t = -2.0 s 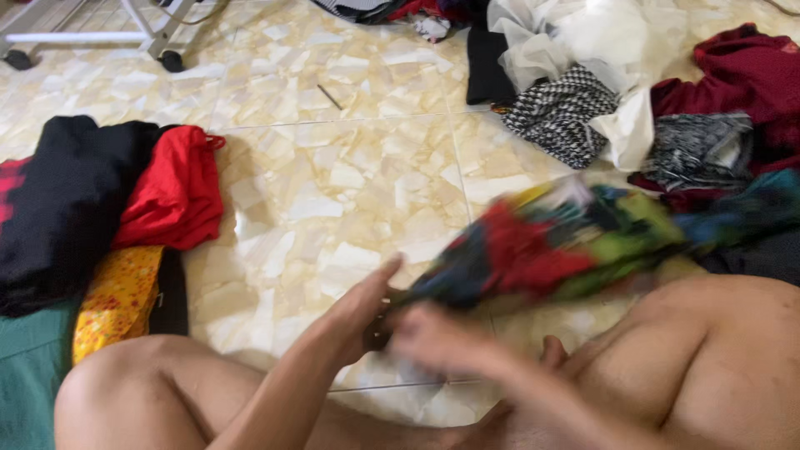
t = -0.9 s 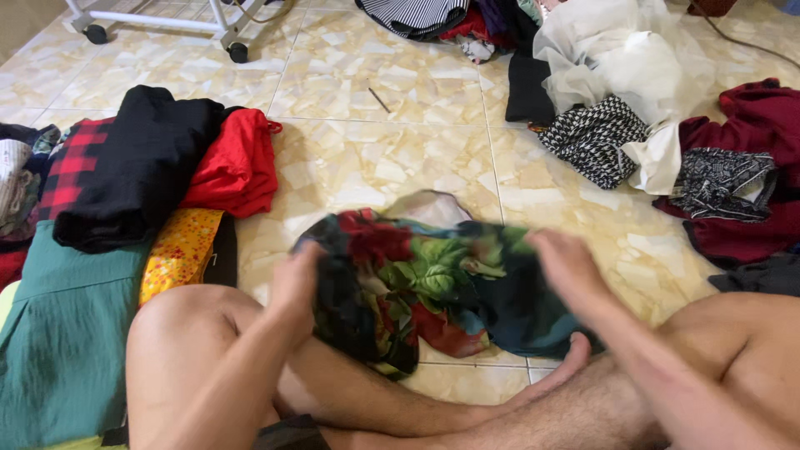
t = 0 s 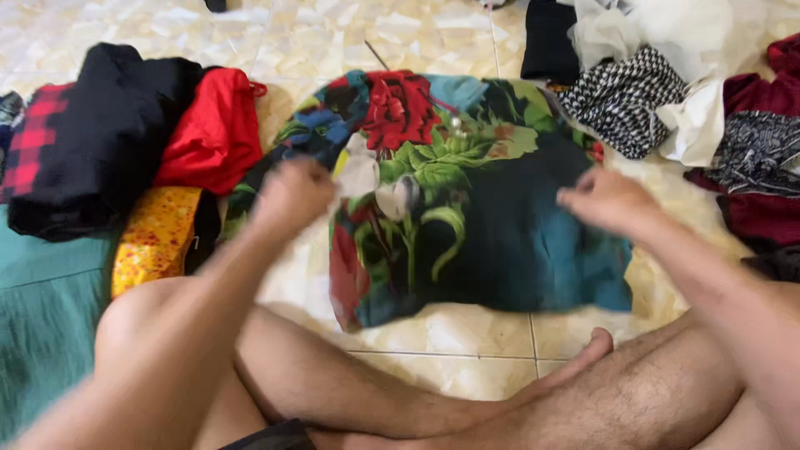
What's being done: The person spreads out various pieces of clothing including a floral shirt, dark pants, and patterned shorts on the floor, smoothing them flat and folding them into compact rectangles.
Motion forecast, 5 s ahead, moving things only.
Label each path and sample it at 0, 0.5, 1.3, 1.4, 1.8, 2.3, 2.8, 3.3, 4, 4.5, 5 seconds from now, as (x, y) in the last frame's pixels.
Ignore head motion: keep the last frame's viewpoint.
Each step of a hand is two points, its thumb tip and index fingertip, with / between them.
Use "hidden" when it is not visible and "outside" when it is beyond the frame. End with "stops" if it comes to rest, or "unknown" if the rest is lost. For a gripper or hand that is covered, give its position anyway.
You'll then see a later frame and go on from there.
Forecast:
floral blouse with teal back: (456, 194) (453, 198) (446, 205) (445, 204) (433, 206) (436, 218) (444, 222) (433, 224) (438, 228) (448, 233) (460, 227)
left hand: (331, 183)/(325, 191) (367, 255)/(354, 256) (492, 282)/(467, 255) (548, 292)/(508, 275) (510, 285)/(511, 277) (487, 328)/(486, 338) (503, 346)/(483, 336) (460, 281)/(452, 268) (532, 339)/(521, 330) (506, 362)/(497, 302) (266, 226)/(265, 247)
right hand: (561, 192)/(583, 189) (562, 245)/(584, 236) (525, 260)/(526, 269) (519, 252)/(510, 267) (534, 201)/(518, 234) (650, 161)/(608, 162) (637, 127)/(651, 140) (517, 269)/(517, 241) (576, 231)/(595, 235) (523, 263)/(569, 213) (526, 305)/(543, 237)

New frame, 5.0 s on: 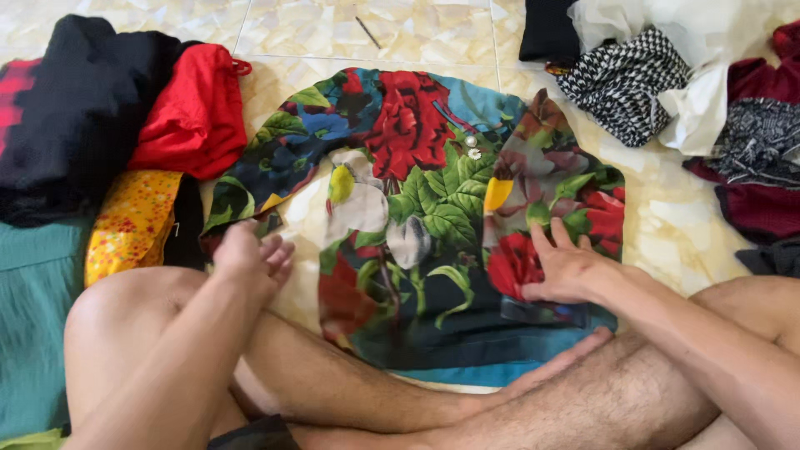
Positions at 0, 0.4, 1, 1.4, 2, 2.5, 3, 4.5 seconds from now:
left hand: (252, 219)/(252, 240) (251, 210)/(248, 225) (393, 290)/(370, 221) (391, 284)/(360, 214) (472, 268)/(457, 246) (514, 266)/(508, 264) (488, 298)/(478, 304) (235, 124)/(244, 116)
right hand: (520, 298)/(537, 229) (508, 287)/(532, 238) (492, 297)/(516, 225) (481, 288)/(506, 217) (578, 247)/(600, 249) (605, 243)/(602, 249) (570, 287)/(602, 265) (522, 318)/(528, 288)

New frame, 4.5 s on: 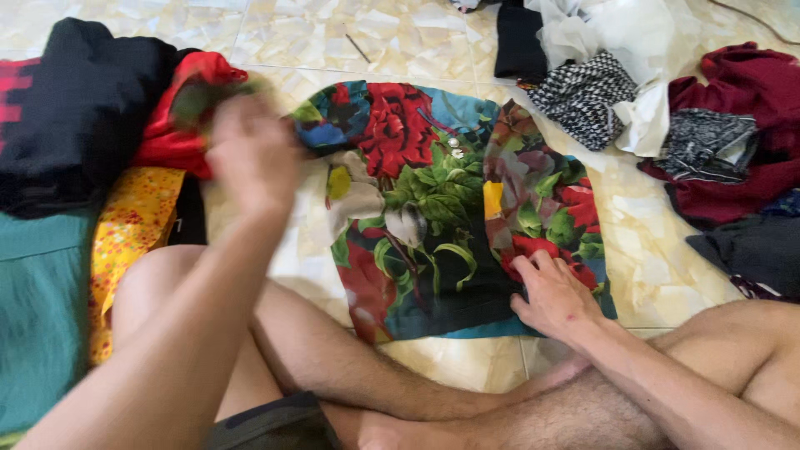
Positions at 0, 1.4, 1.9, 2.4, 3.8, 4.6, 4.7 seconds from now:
floral blouse with teal back: (456, 210) (457, 218) (463, 216) (461, 209) (457, 213) (464, 222) (470, 223)
left hand: (258, 113)/(265, 107) (381, 211)/(386, 231) (375, 217)/(363, 226) (352, 211)/(328, 201) (322, 151)/(306, 147) (374, 269)/(356, 257) (364, 270)/(333, 249)
right hand: (515, 300)/(518, 273) (401, 233)/(408, 249) (408, 248)/(408, 259) (366, 172)/(376, 175) (408, 159)/(409, 166) (437, 264)/(443, 267) (509, 244)/(518, 248)

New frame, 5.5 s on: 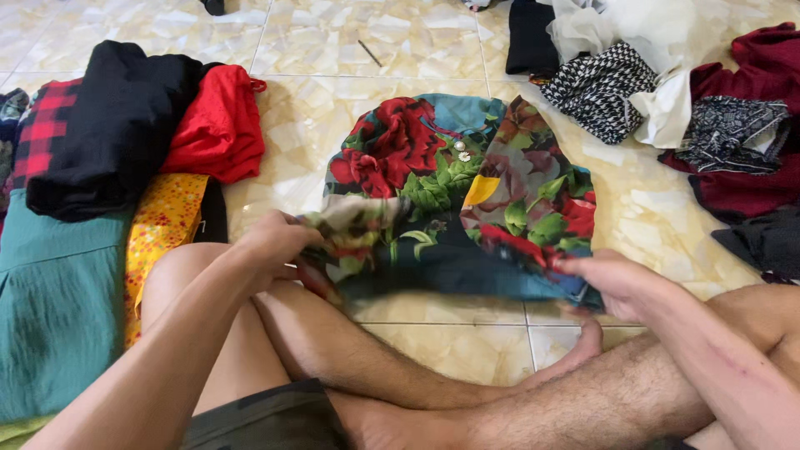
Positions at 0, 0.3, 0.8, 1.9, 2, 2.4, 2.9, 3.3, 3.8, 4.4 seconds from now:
floral blouse with teal back: (459, 206) (454, 226) (457, 186) (446, 186) (448, 186) (452, 199) stops
left hand: (325, 244)/(318, 238) (350, 260)/(338, 281) (329, 205)/(331, 198) (348, 191)/(321, 176) (350, 199)/(326, 188) (332, 192)/(329, 205) (335, 183)/(327, 187) (324, 171)/(321, 180) (338, 184)/(325, 177) (321, 245)/(330, 247)
right hand: (551, 266)/(562, 276) (571, 298)/(578, 302) (584, 219)/(587, 209) (556, 215)/(567, 195) (530, 219)/(564, 193) (595, 201)/(592, 210) (555, 187)/(577, 204) (567, 199)/(566, 203) (559, 211)/(572, 206) (572, 276)/(562, 267)

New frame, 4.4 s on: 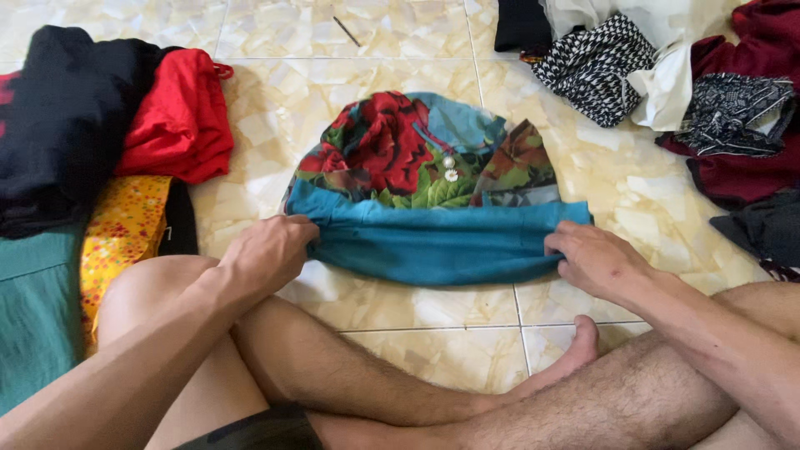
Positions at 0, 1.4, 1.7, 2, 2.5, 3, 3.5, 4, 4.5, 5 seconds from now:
floral blouse with teal back: (438, 196) (426, 207) (423, 204) (429, 203) (429, 204) (428, 199) (416, 197) (420, 219) (433, 208) (476, 207)
left hand: (297, 248)/(307, 249) (287, 146)/(280, 146) (349, 180)/(338, 155) (429, 222)/(415, 186) (333, 191)/(302, 164) (424, 197)/(426, 160) (375, 172)/(343, 138) (301, 192)/(248, 181) (323, 252)/(293, 254) (351, 289)/(389, 252)
right hand: (565, 270)/(554, 260) (573, 183)/(576, 180) (510, 195)/(532, 164) (434, 220)/(450, 186) (498, 208)/(527, 181) (432, 201)/(437, 164) (509, 190)/(531, 161) (508, 211)/(532, 175) (488, 259)/(507, 212) (459, 332)/(453, 281)

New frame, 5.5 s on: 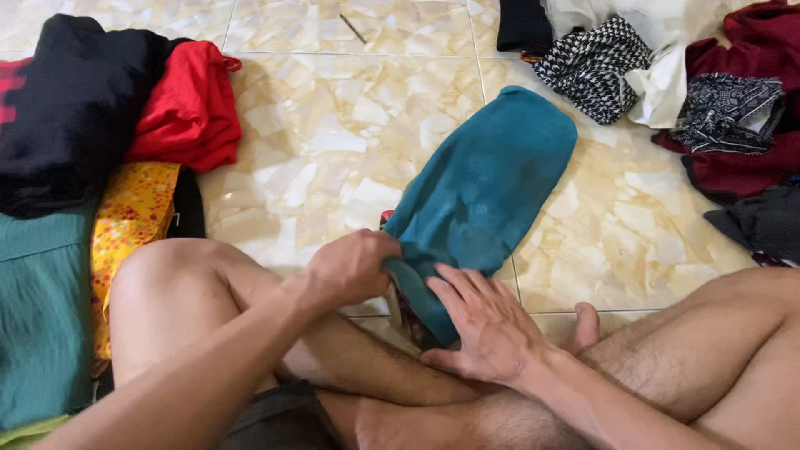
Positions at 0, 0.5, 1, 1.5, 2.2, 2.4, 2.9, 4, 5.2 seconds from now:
floral blouse with teal back: (481, 206) (467, 215) (471, 203) (470, 209) (449, 216) (487, 204) (490, 205) (442, 227) (453, 220)
left hand: (377, 274)/(398, 264) (390, 238)/(385, 261) (451, 180)/(427, 194) (429, 257)/(417, 242) (462, 338)/(443, 277) (423, 279)/(404, 247) (447, 238)/(430, 198) (293, 221)/(292, 231) (347, 213)/(336, 221)
right hand: (424, 359)/(430, 280) (443, 339)/(433, 270) (491, 235)/(472, 240) (466, 258)/(466, 269) (450, 259)/(450, 218) (485, 238)/(504, 201) (449, 246)/(461, 206) (595, 218)/(602, 225) (352, 285)/(374, 223)

